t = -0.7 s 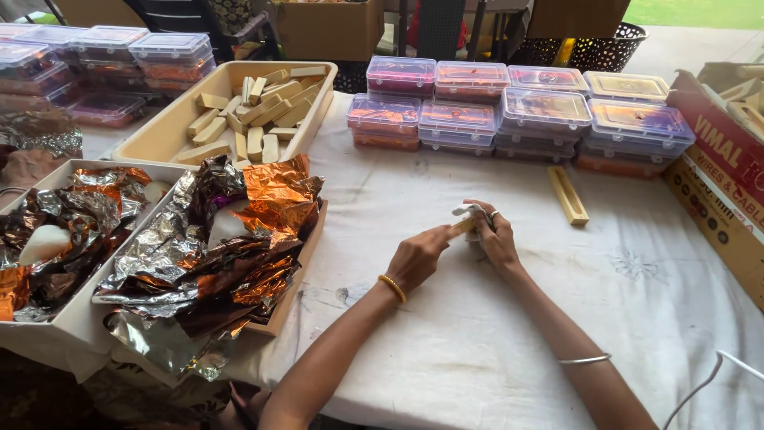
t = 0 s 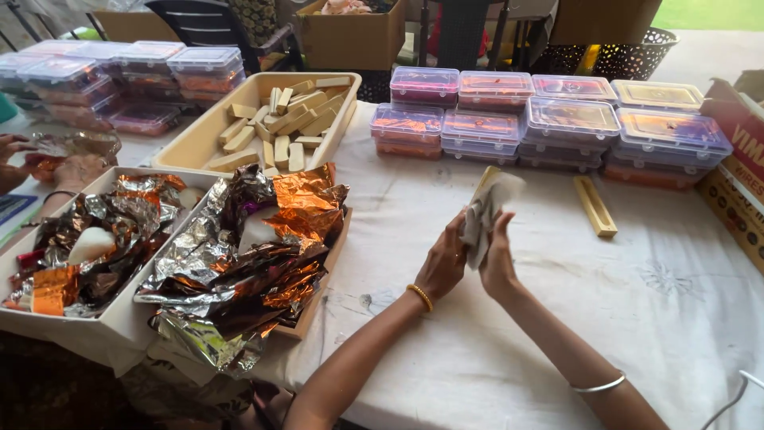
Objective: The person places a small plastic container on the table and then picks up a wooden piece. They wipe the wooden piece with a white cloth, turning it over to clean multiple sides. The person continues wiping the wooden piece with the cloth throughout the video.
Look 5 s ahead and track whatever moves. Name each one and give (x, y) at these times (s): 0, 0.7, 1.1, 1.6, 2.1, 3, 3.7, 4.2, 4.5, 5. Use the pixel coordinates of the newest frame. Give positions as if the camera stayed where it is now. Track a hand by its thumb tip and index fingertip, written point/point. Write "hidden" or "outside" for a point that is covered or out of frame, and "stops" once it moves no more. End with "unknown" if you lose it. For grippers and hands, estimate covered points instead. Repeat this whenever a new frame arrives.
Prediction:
long grooved wooden piece: (480, 203) (459, 203) (488, 218) (456, 203) (506, 231) (487, 207) (489, 215) (462, 200) (494, 227) (492, 228)
white cloth: (487, 217) (465, 231) (509, 195) (460, 216) (522, 194) (491, 208) (509, 189) (459, 219) (514, 198) (505, 202)
left hand: (465, 245)/(463, 211) (462, 245)/(454, 217) (478, 265)/(478, 227) (460, 247)/(449, 212) (497, 281)/(489, 236) (469, 244)/(462, 220) (467, 247)/(466, 227) (451, 237)/(445, 225) (476, 262)/(474, 239) (477, 263)/(476, 237)
right hand: (508, 213)/(478, 199) (466, 202)/(461, 209) (509, 181)/(499, 183) (483, 200)/(460, 205) (536, 182)/(512, 185) (515, 189)/(494, 192) (502, 188)/(516, 180) (455, 218)/(470, 211) (504, 198)/(516, 193) (498, 205)/(508, 200)

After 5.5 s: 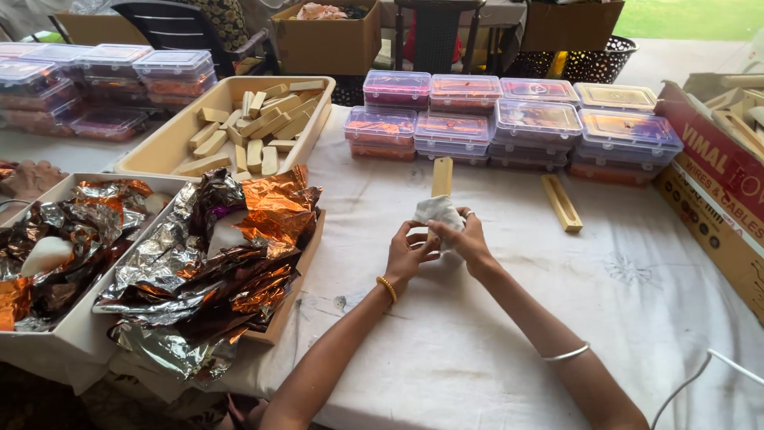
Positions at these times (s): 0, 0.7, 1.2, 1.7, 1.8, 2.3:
long grooved wooden piece: (439, 202) (459, 205) (442, 229) (433, 236) stops
white cloth: (439, 220) (455, 211) (460, 229) (447, 240) (447, 239) (429, 243)
left hand: (437, 239)/(430, 224) (445, 245)/(430, 222) (415, 225)/(421, 218) (405, 225)/(404, 221) (401, 222)/(400, 221) (405, 222)/(413, 222)
right hand: (434, 223)/(453, 211) (449, 218)/(460, 208) (459, 229)/(459, 221) (449, 246)/(453, 229) (449, 245)/(455, 230) (440, 246)/(440, 232)

